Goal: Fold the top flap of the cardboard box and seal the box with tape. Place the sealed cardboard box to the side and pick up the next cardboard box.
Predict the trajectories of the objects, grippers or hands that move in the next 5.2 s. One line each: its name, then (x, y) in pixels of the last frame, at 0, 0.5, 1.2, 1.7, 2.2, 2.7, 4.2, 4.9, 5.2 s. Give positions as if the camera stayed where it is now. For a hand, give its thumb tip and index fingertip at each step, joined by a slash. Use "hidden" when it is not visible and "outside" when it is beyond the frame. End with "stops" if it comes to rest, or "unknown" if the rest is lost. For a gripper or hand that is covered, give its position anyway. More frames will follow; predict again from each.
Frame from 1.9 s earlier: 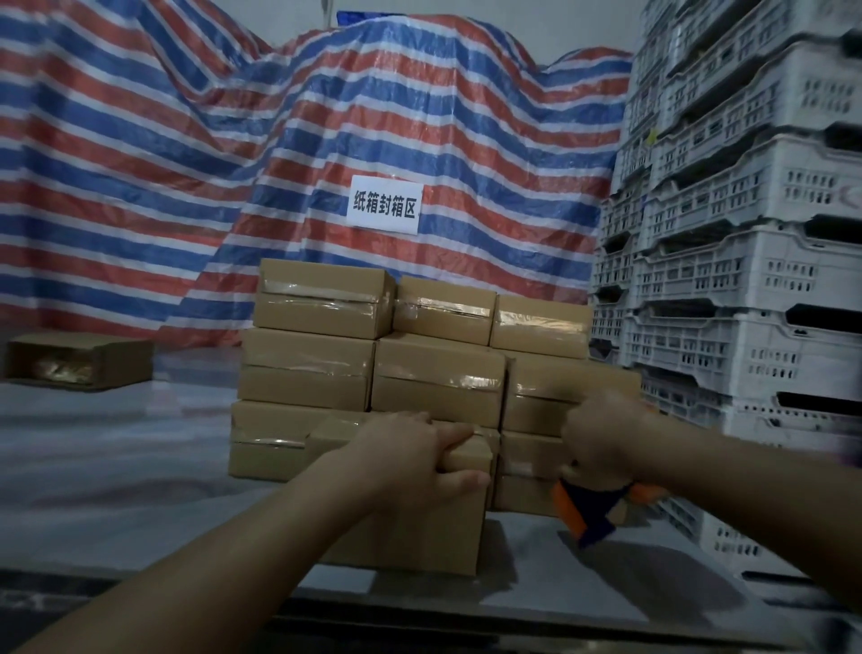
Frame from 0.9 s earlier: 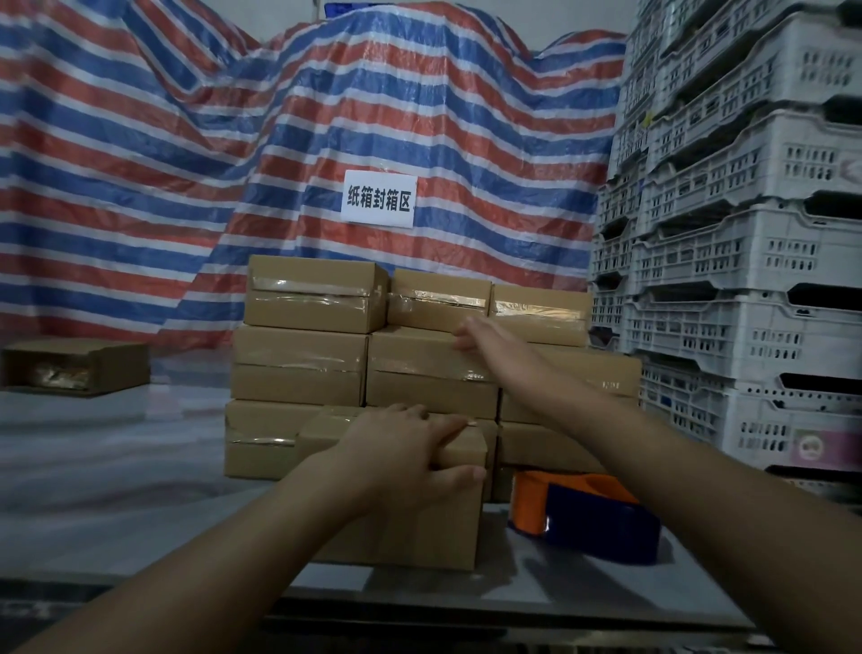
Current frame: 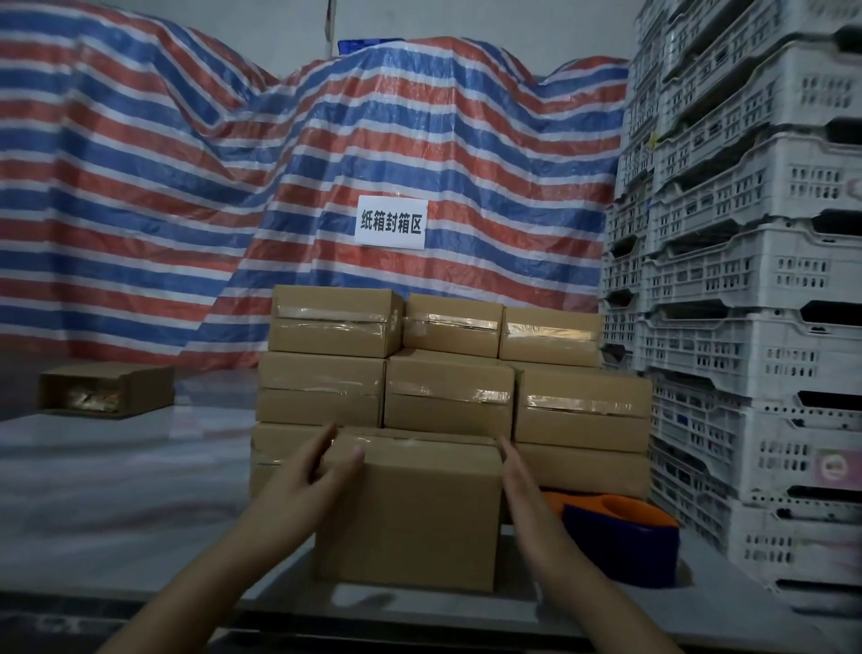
brown cardboard box: (411, 512) (412, 514) (428, 452) (479, 302) (459, 328) stops
brown cardboard box: (106, 388) (106, 388) (106, 388) (106, 388) (106, 388) (106, 388) (93, 391) (74, 403) (139, 420)
left hand: (360, 452)/(341, 407) (354, 469)/(353, 453) (372, 414)/(368, 398) (456, 271)/(434, 276) (440, 280)/(413, 302) (381, 257)/(375, 266) (72, 424)/(56, 415) outside (35, 339)/(57, 335)
right hand: (507, 447)/(498, 422) (478, 485)/(488, 445) (496, 446)/(486, 439) (524, 266)/(516, 291) (498, 286)/(484, 309) (498, 265)/(516, 263) (114, 385)/(121, 380) (120, 346)/(117, 353) (201, 325)/(205, 330)

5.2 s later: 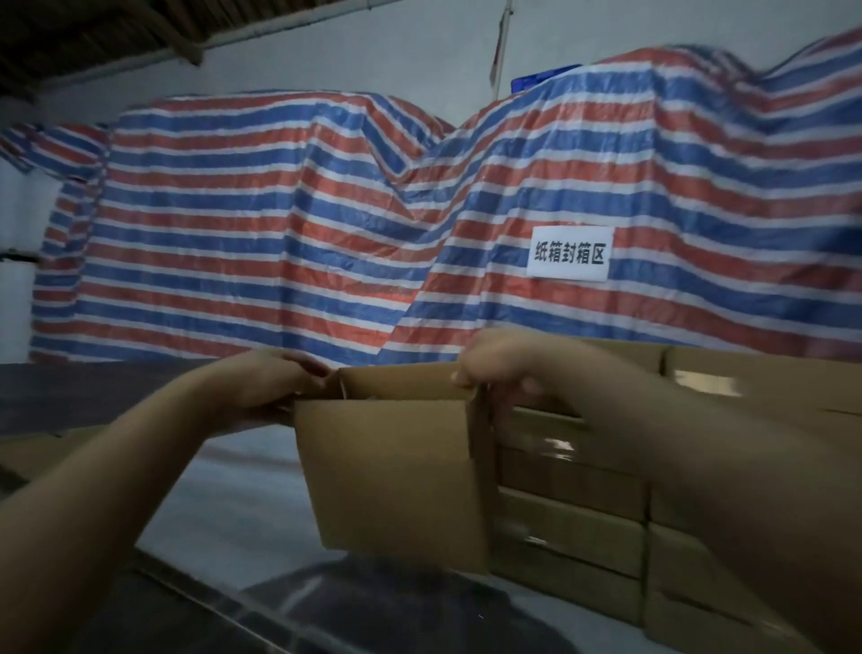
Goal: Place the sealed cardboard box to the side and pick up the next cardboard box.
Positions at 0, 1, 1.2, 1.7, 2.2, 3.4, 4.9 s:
brown cardboard box: (399, 472) (730, 636) (736, 639) (741, 643) (745, 643) (751, 650) outside
left hand: (327, 382)/(340, 378) (617, 495)/(664, 529) (640, 500)/(661, 519) (612, 493)/(614, 479) (623, 515)/(651, 533) (602, 484)/(648, 522) (744, 546)/(738, 533)
right hand: (456, 376)/(461, 382) (855, 543)/(776, 564) outside/(774, 564) (819, 522)/(804, 519) (846, 512)/(806, 509) outside/(814, 580) (839, 581)/(800, 576)

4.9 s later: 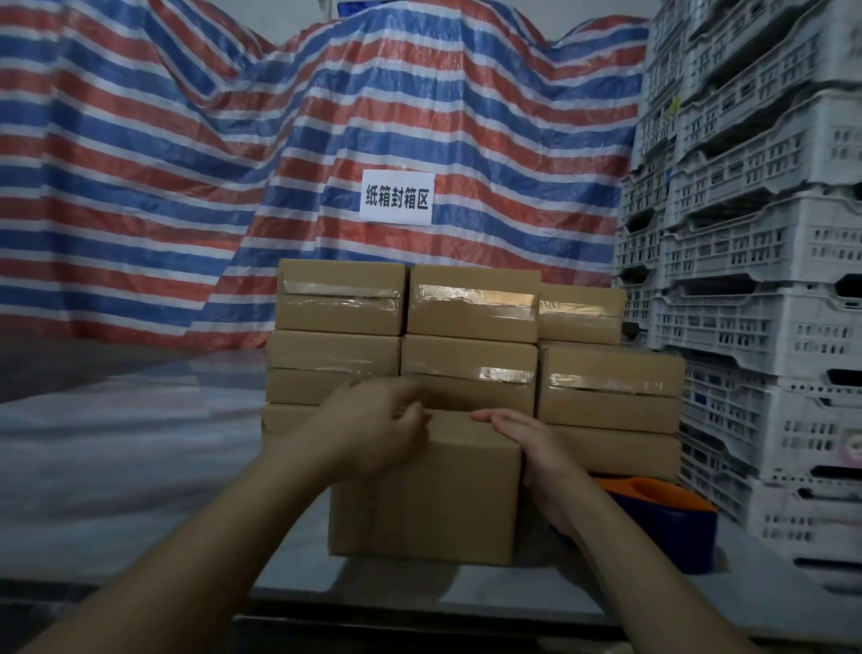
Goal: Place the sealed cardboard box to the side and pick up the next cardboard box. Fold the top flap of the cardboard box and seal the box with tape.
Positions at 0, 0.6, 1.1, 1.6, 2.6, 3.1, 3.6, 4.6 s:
orange and blue tape dispenser: (656, 521) (629, 531) (586, 379) (409, 356) (415, 365) (401, 379) (382, 393) (358, 406)
left hand: (424, 401)/(431, 396) (449, 421)/(444, 416) (437, 369)/(445, 395) (371, 333)/(409, 376) (384, 366)/(395, 367) (346, 387)/(358, 376) (331, 371)/(331, 378) (344, 427)/(344, 452)
right hand: (488, 415)/(465, 416) (606, 515)/(635, 518) (587, 338)/(590, 375) (445, 302)/(445, 330) (433, 313)/(453, 349) (434, 329)/(441, 342) (418, 342)/(441, 366) (408, 346)/(433, 368)

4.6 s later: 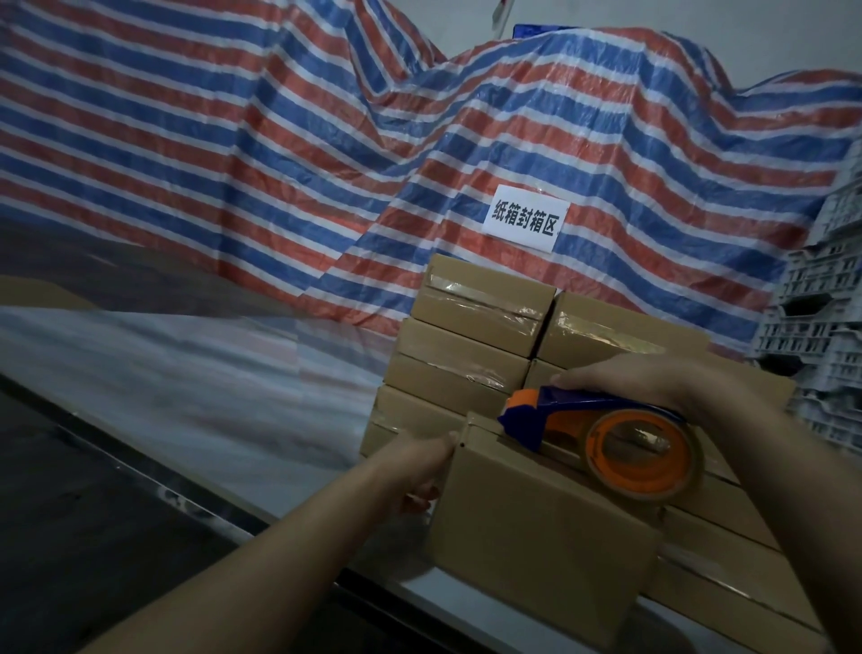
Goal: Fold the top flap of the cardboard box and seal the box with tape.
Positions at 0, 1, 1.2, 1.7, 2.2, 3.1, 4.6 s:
brown cardboard box: (544, 533) (553, 542) (553, 539) (560, 541) (557, 546) (563, 550) (574, 553)
orange and blue tape dispenser: (609, 440) (623, 441) (655, 460) (741, 512) (811, 558) (796, 541) outside
left hand: (459, 432)/(447, 457) (493, 421)/(485, 454) (491, 420)/(476, 448) (563, 405)/(537, 405) (605, 507)/(578, 458) (688, 566)/(657, 488) (685, 559)/(686, 495)
right hand: (548, 373)/(566, 404) (569, 380)/(592, 414) unknown

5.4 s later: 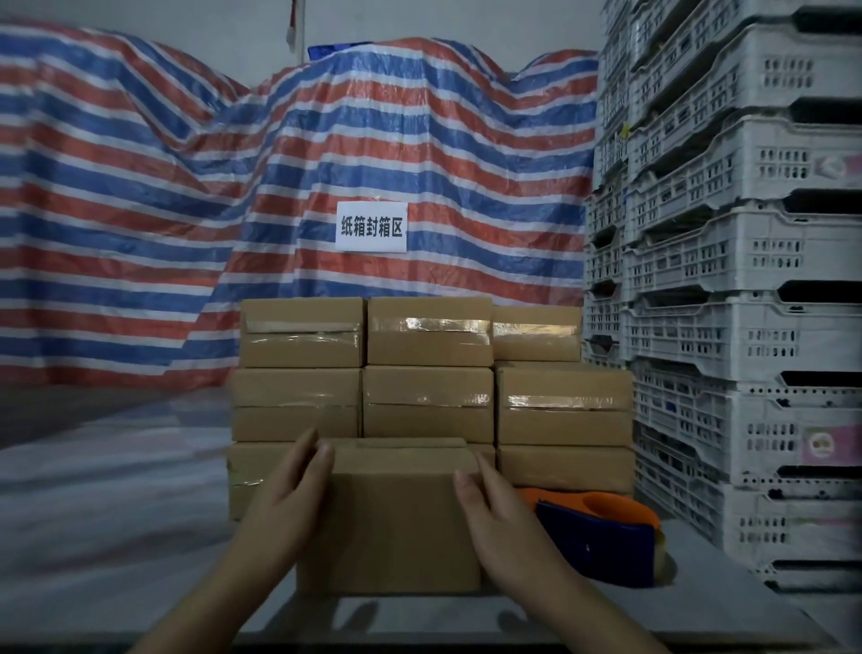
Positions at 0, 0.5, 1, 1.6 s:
brown cardboard box: (393, 516) (391, 515) (449, 446) (587, 316)
left hand: (330, 445)/(313, 418) (341, 489)/(328, 457) (386, 414)/(381, 394) (581, 311)/(548, 275)
right hand: (454, 464)/(465, 435) (432, 483)/(459, 440) (523, 412)/(542, 382) (634, 270)/(623, 291)

